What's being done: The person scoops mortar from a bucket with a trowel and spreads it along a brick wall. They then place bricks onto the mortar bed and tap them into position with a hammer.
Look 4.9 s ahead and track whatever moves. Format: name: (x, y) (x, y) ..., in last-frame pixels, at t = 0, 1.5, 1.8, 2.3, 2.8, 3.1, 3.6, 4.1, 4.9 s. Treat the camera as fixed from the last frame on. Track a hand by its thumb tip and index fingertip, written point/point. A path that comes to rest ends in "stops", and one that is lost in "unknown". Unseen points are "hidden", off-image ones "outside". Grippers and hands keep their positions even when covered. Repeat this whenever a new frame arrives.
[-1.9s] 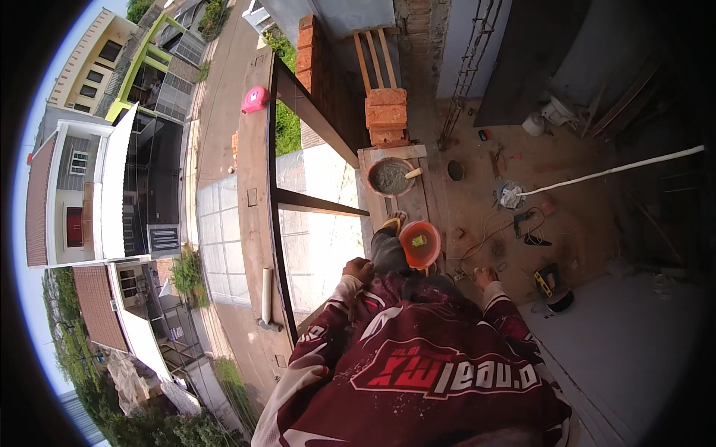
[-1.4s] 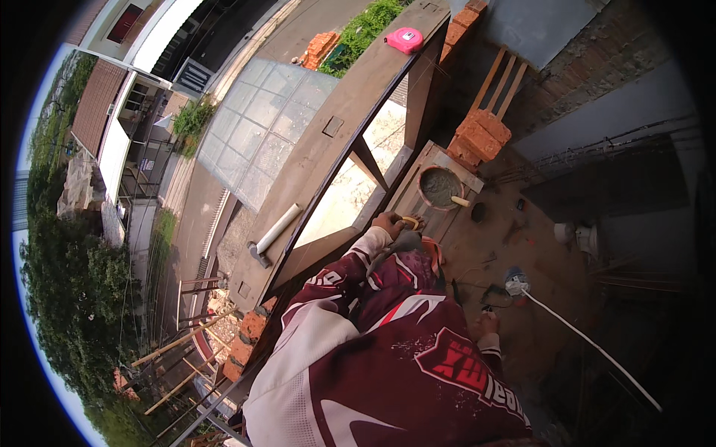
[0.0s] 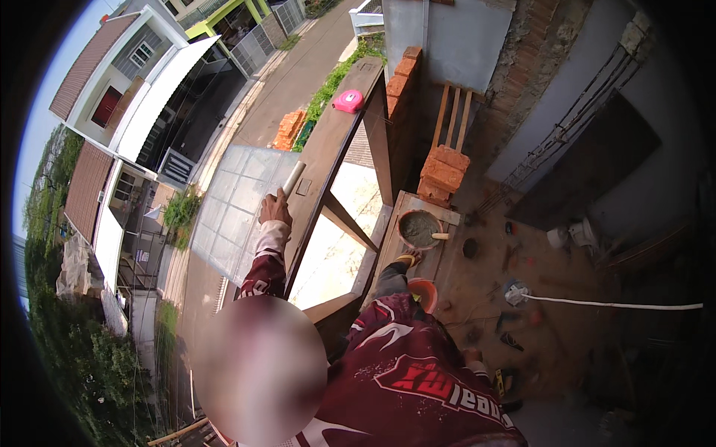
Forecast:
orange mortar bucket: (420, 229) (420, 229) (420, 229) (420, 227) (444, 218) (478, 201) (495, 185) (491, 210) (496, 210)
wooden-handled trowel: (436, 236) (436, 236) (436, 236) (436, 236) (464, 235) (487, 228) (505, 225) (497, 251) (495, 247)
white-handled hammer: (289, 186) (328, 141) stops
left hand: (282, 208)/(279, 190) (333, 161)/(299, 137) (327, 170)/(300, 137) (337, 161)/(300, 135) (337, 167)/(305, 136) (335, 170)/(308, 138) (339, 167)/(312, 137) (338, 165)/(311, 138) (333, 171)/(307, 141)
right hand: (460, 356)/(463, 356) (446, 320)/(446, 323) (425, 243)/(427, 245) (406, 223)/(404, 230) (455, 217)/(454, 224) (503, 197)/(500, 204) (542, 184)/(539, 191) (528, 209)/(526, 217) (525, 214)/(523, 221)

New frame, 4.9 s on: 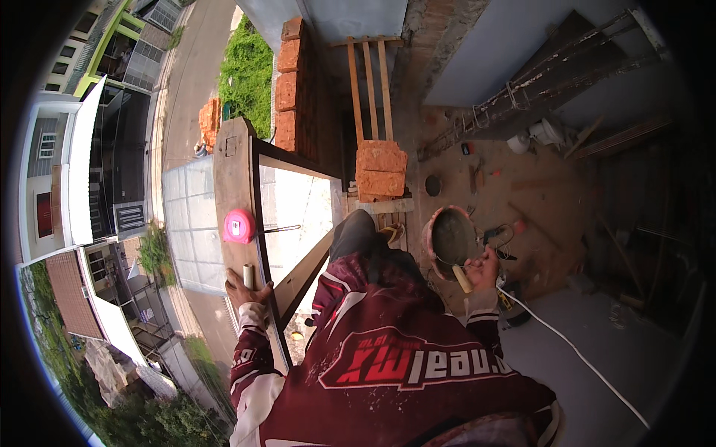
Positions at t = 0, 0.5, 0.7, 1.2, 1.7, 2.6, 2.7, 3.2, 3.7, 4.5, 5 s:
orange mortar bucket: (453, 240) (445, 228) (440, 219) (414, 176) (363, 105) (184, 137) (179, 147) (180, 176) (189, 168) (211, 153) (208, 150)
wooden-handled trowel: (460, 275) (460, 263) (460, 252) (443, 200) (410, 115) (203, 97) (200, 111) (194, 149) (192, 143) (136, 166) (168, 158)
left hand: (269, 286)/(226, 270) (272, 287)/(227, 271) (274, 289)/(229, 272) (282, 298)/(237, 279) (284, 294)/(237, 273) (281, 289)/(248, 304) (296, 289)/(270, 308) (326, 283)/(306, 301) (197, 173)/(171, 210) (201, 187)/(211, 194) (195, 189)/(215, 191)
right hand: (488, 246)/(486, 256) (481, 226)/(480, 236) (474, 214)/(475, 225) (443, 159)/(447, 167) (383, 52)/(389, 62) (117, 71)/(128, 74) (109, 91)/(122, 90) (107, 141)/(120, 135) (129, 153)/(137, 162) (143, 142)/(144, 138) (182, 119)/(180, 107)

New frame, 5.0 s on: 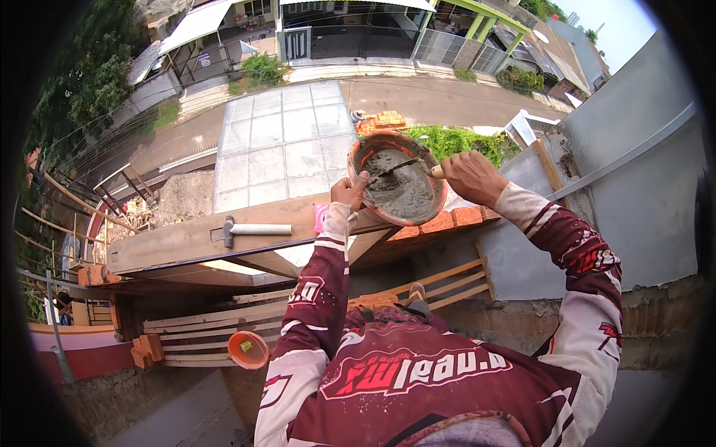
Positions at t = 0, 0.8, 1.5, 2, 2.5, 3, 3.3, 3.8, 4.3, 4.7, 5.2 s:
orange mortar bucket: (397, 179) (394, 182) (387, 180) (367, 187) (303, 211) (282, 209) (285, 206) (290, 215) (306, 221) (313, 224) (299, 210)
wooden-handled trowel: (412, 165) (412, 206) (408, 180) (424, 194) stops
left hand: (365, 173)/(361, 190) (358, 176)/(357, 187) (345, 175)/(342, 187) (318, 178)/(330, 182) (281, 248)/(275, 228) (275, 253)/(260, 234) (281, 250)/(265, 231) (285, 252)/(268, 232) (291, 249)/(274, 228) (296, 250)/(278, 228) (295, 245)/(278, 220)
right hand: (442, 174)/(451, 170) (415, 209)/(427, 214) (428, 193)/(428, 184) (440, 210)/(438, 215) (386, 235)/(385, 235) (375, 232)/(378, 236) (385, 243)/(392, 245) (380, 239)/(383, 241) (387, 241)/(388, 242) (395, 236)/(393, 236) (411, 210)/(412, 216)

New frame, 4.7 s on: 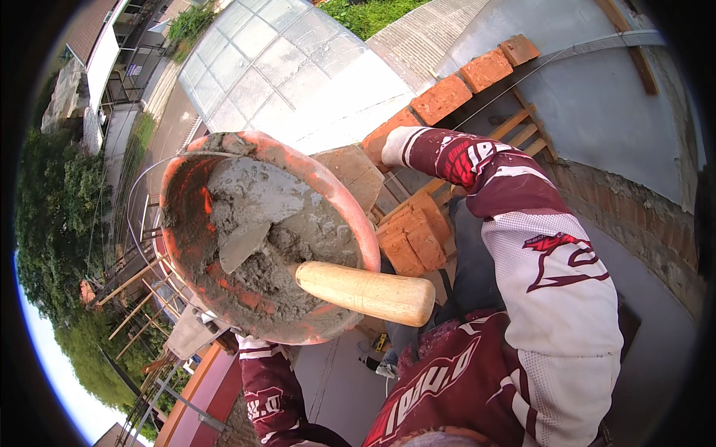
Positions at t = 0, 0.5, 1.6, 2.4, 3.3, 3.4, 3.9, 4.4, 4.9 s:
orange mortar bucket: (266, 235) (237, 243) (263, 192) (278, 184) (266, 206) (266, 209) (275, 190) (273, 197) (276, 191)
wooden-handled trowel: (313, 277) (313, 277) (306, 279) (252, 222) (290, 233) (242, 232) (303, 266) (303, 279) (467, 300)
left hand: (264, 293)/(237, 274) (258, 295)/(227, 274) (282, 252)/(247, 218) (263, 244)/(242, 223) (233, 237)/(250, 250) (230, 239)/(248, 253) (235, 219)/(251, 225) (231, 230)/(250, 244) (224, 250)/(238, 249)
right hand: (383, 168)/(381, 165) (387, 119)/(396, 121) (383, 304)/(379, 220) (312, 264)/(346, 224) (369, 269)/(367, 230) (359, 276)/(351, 234) (303, 286)/(339, 275) (311, 302)/(343, 301) (531, 334)/(541, 322)

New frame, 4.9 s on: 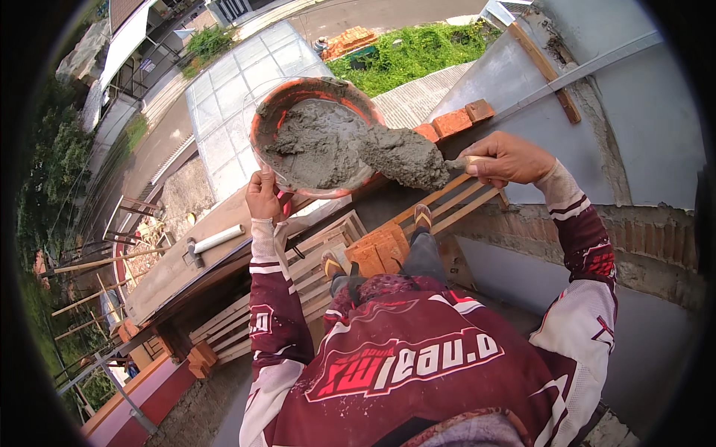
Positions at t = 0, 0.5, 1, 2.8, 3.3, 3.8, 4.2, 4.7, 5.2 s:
orange mortar bucket: (318, 139) (295, 162) (256, 203) (254, 195) (248, 196) (260, 187) (255, 188) (310, 149) (324, 133)
wooden-handled trowel: (431, 162) (426, 186) (371, 165) (368, 196) (370, 158) (406, 160) (389, 189) (458, 169) (329, 94)
left hand: (263, 169)/(272, 174) (236, 195)/(247, 185) (218, 246)/(193, 231) (215, 240)/(200, 219) (215, 239)/(196, 221) (211, 231)/(209, 212) (213, 229)/(204, 210) (251, 183)/(257, 176) (274, 155)/(279, 159)
right hand: (466, 167)/(475, 180) (443, 190)/(446, 190) (391, 165)/(384, 161) (374, 203)/(377, 194) (380, 168)/(379, 161) (411, 175)/(410, 166) (402, 195)/(400, 192) (476, 191)/(472, 178) (359, 109)/(366, 104)

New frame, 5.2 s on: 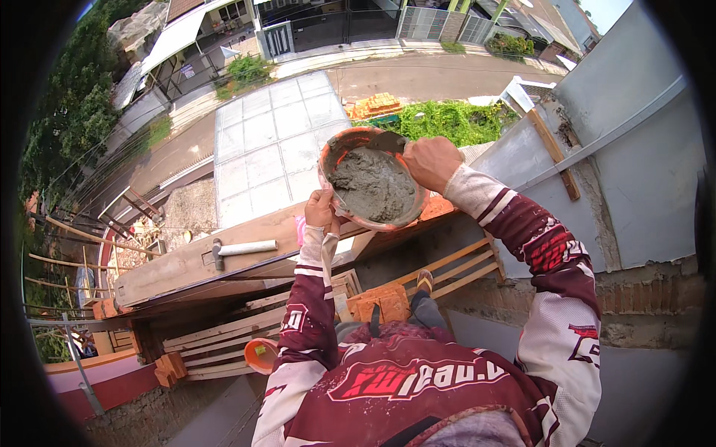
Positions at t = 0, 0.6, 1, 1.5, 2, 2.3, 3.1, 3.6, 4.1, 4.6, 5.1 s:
orange mortar bucket: (374, 179) (379, 175) (378, 174) (377, 176) (378, 173) (376, 174) (366, 182) (333, 202) (293, 228) (307, 221) (303, 217)
wooden-handled trowel: (392, 146) (387, 153) (383, 200) (384, 163) (382, 199) (383, 198) (468, 244) (431, 237) (410, 212) (416, 222) (404, 226)
left hand: (326, 186)/(329, 191) (336, 179)/(335, 188) (338, 178)/(336, 187) (334, 179)/(333, 188) (336, 177)/(336, 185) (333, 179)/(334, 186) (313, 190)/(317, 194) (282, 210)/(295, 198) (239, 239)/(240, 227) (253, 229)/(258, 219) (252, 227)/(257, 215)
right hand: (413, 163)/(418, 161) (416, 173)/(425, 168) (390, 204)/(404, 211) (416, 186)/(418, 176) (384, 202)/(397, 207) (389, 198)/(399, 212) (496, 247)/(494, 256) (443, 242)/(442, 239) (426, 226)/(425, 218) (419, 238)/(424, 236) (407, 240)/(413, 238)

